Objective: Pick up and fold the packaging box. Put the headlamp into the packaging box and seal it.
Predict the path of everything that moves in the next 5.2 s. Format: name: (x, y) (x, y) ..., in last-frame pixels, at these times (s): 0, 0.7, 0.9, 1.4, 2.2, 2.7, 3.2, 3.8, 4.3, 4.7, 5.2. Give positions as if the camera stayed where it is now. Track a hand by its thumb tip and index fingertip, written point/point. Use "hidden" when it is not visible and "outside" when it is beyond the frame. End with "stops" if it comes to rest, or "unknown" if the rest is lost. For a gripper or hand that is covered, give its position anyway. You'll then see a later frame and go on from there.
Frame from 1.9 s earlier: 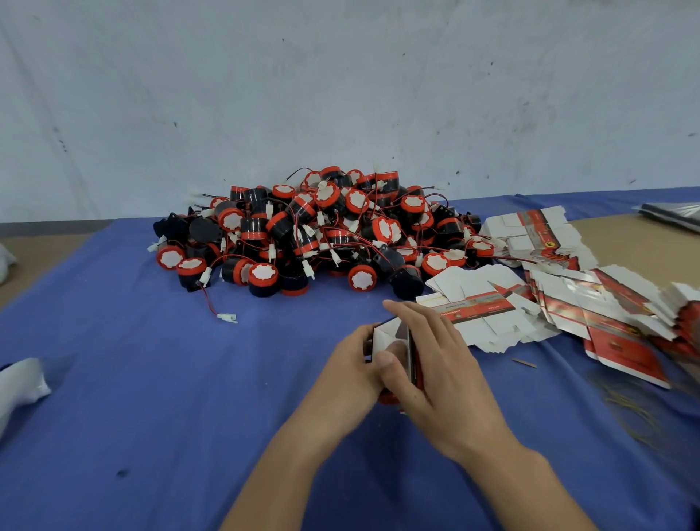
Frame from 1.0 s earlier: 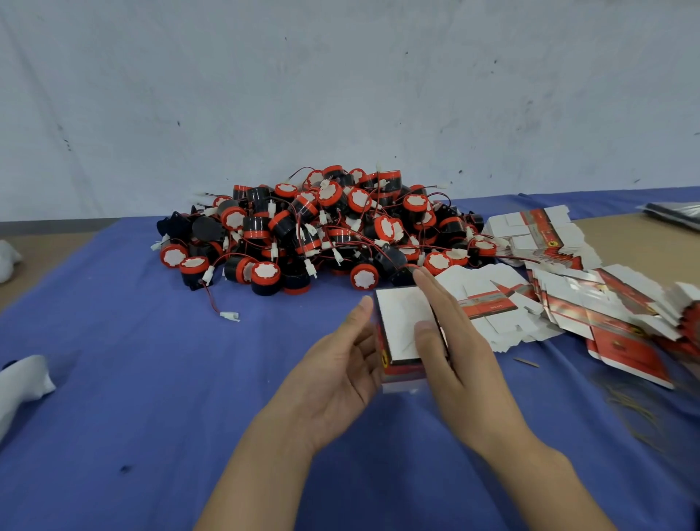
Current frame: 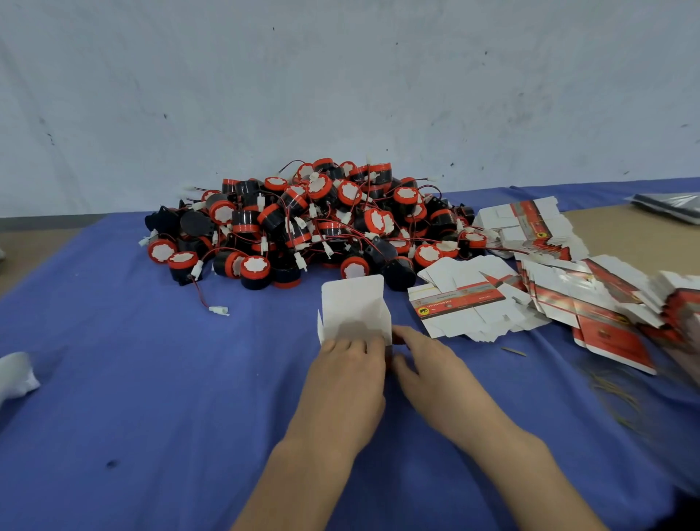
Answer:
red and white packaging box: (357, 334) (364, 339) (344, 321) stops
red and black headlamp: (399, 273) (399, 273) (399, 273) (401, 274) (481, 206) (435, 261) (415, 283) (408, 306) (400, 324) (395, 335) (311, 284)
left hand: (366, 361)/(384, 331) (350, 311)/(369, 293) (351, 256)/(373, 244) (393, 269)/(388, 257) (468, 220)/(452, 204) (424, 278)/(439, 268) (425, 313)/(438, 302) (403, 340)/(406, 307) (385, 344)/(408, 315) (377, 350)/(396, 315) (293, 295)/(298, 269)
right hand: (396, 352)/(375, 327) (398, 348)/(382, 338) (406, 335)/(390, 318) (446, 292)/(424, 280) (510, 235)/(514, 210) (446, 254)/(443, 245) (457, 277)/(404, 287) (429, 281)/(380, 298) (407, 302)/(361, 334) (395, 313)/(367, 359) (425, 293)/(403, 289)

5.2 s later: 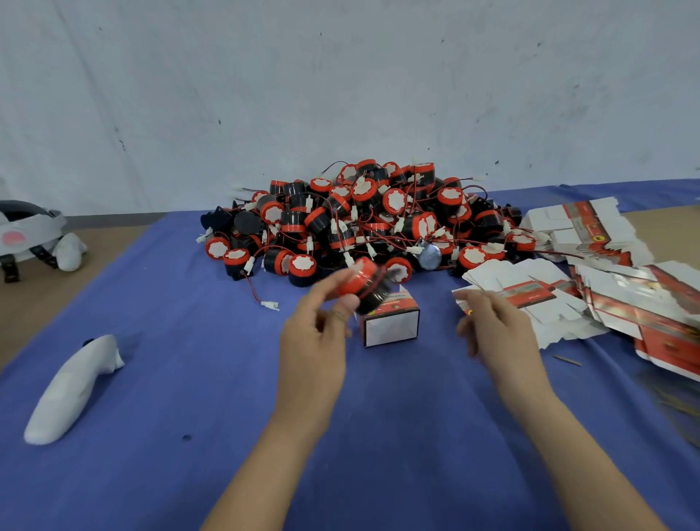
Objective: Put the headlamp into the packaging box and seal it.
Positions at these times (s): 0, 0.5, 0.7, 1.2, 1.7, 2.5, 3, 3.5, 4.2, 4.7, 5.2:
red and white packaging box: (389, 319) (384, 320) (387, 318) (389, 333) (381, 355) (374, 356) (374, 350) (371, 349) (369, 347) (374, 352) (375, 356)
red and black headlamp: (365, 285) (323, 286) (337, 287) (374, 300) (389, 322) (367, 351) (368, 345) (369, 345) (371, 346) (375, 346) hidden
left hand: (348, 295)/(355, 271) (306, 295)/(305, 281) (325, 295)/(331, 273) (357, 313)/(374, 290) (371, 323)/(395, 311) (367, 325)/(378, 295) (355, 299)/(358, 289) (351, 312)/(352, 313) (319, 287)/(336, 277) (353, 324)/(354, 317) (351, 328)/(360, 325)
right hand: (473, 296)/(451, 292) (409, 311)/(401, 298) (405, 317)/(417, 329) (395, 349)/(429, 288) (395, 362)/(391, 323) (373, 338)/(379, 343) (374, 332)/(386, 334) (378, 334)/(384, 334) (375, 333)/(380, 332) (402, 318)/(391, 314) (394, 331)/(388, 326)

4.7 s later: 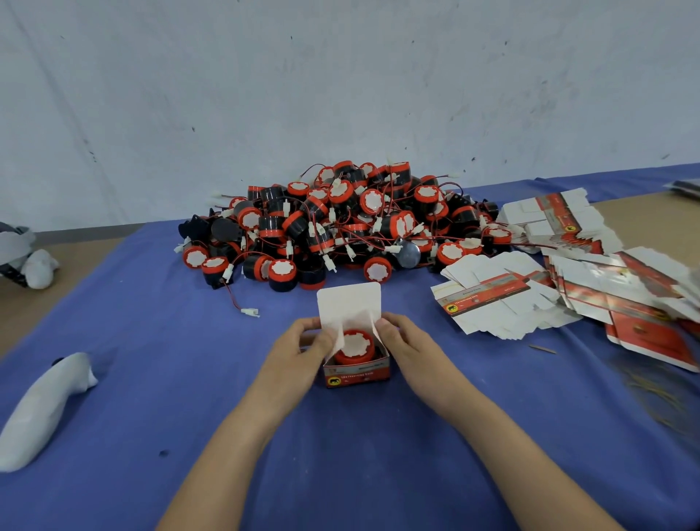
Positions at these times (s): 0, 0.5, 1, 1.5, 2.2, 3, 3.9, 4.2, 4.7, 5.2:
red and white packaging box: (354, 353) (356, 357) (357, 358) (357, 358) (357, 362) (356, 360) (355, 360) (361, 335) (386, 332) (403, 341)
left hand: (331, 326)/(333, 319) (330, 330)/(339, 326) (337, 342)/(353, 338) (357, 368)/(364, 346) (348, 349)/(355, 333) (346, 376)/(359, 349) (345, 377)/(357, 358) (334, 313)/(349, 311) (371, 302)/(382, 309) (372, 304)/(395, 317)
right hand: (379, 317)/(369, 314) (372, 330)/(366, 326) (370, 341)/(363, 333) (362, 374)/(359, 349) (369, 345)/(360, 334) (377, 365)/(353, 346) (376, 367)/(356, 351) (378, 318)/(361, 315) (392, 302)/(385, 319) (412, 309)/(403, 329)

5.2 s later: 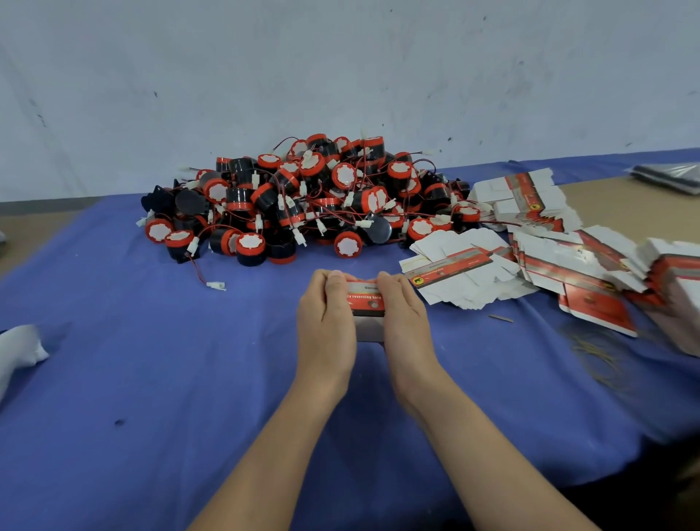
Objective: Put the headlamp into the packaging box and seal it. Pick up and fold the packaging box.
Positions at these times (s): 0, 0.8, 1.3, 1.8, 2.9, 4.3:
red and white packaging box: (365, 309) (630, 292) hidden hidden hidden hidden
left hand: (336, 273)/(358, 286) (604, 264)/(632, 263) unknown
right hand: (376, 278)/(365, 297) outside/(662, 286) unknown

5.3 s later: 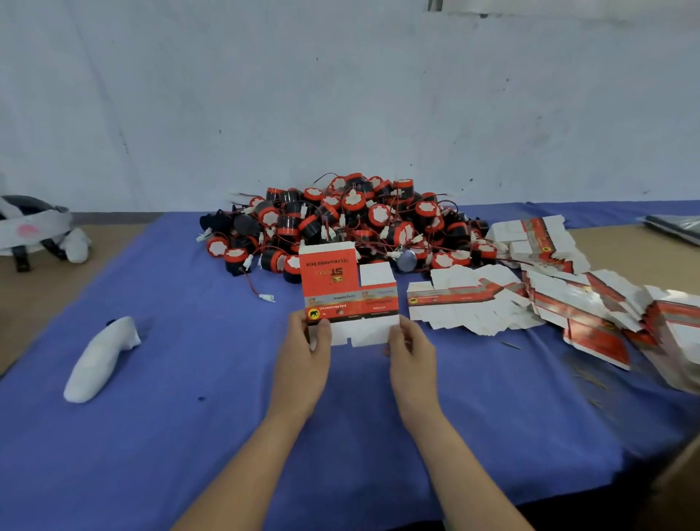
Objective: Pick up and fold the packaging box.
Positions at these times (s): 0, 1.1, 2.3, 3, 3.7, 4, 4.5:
red and white packaging box: (350, 301) (350, 343) (366, 331) (358, 319) (358, 310) (337, 308) (340, 319)
left hand: (324, 319)/(324, 324) (305, 323)/(325, 313) (362, 354)/(351, 330) (344, 334)/(310, 295) (348, 346)/(342, 302) (362, 349)/(318, 293) (369, 352)/(321, 295)
right hand: (397, 328)/(381, 322) (399, 332)/(409, 314) (377, 317)/(383, 300) (367, 330)/(377, 293) (365, 332)/(381, 297) (360, 342)/(357, 307) (373, 334)/(374, 308)

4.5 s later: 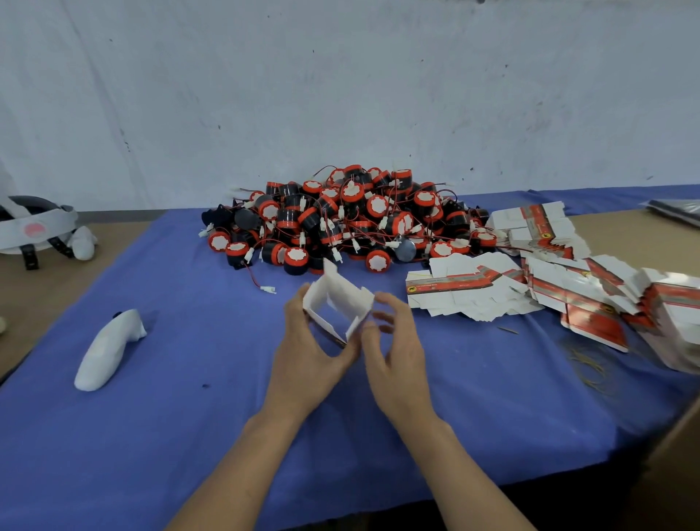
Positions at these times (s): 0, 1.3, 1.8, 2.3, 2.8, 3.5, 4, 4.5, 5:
red and white packaging box: (337, 307) (355, 330) (357, 336) (358, 335) (381, 318) (388, 319) (373, 325) (345, 330) (348, 330)
left hand: (365, 337)/(317, 283) (377, 359)/(337, 286) (384, 366)/(352, 296) (390, 366)/(343, 283) (380, 354)/(355, 300) (375, 346)/(371, 306) (371, 340)/(353, 290) (338, 324)/(333, 297) (328, 323)/(337, 300)
right hand: (368, 320)/(369, 294) (392, 303)/(381, 282) (375, 311)/(366, 296) (367, 313)/(369, 289) (393, 301)/(393, 289) (404, 300)/(409, 286) (388, 306)/(389, 287) (348, 324)/(366, 282) (357, 320)/(372, 284)

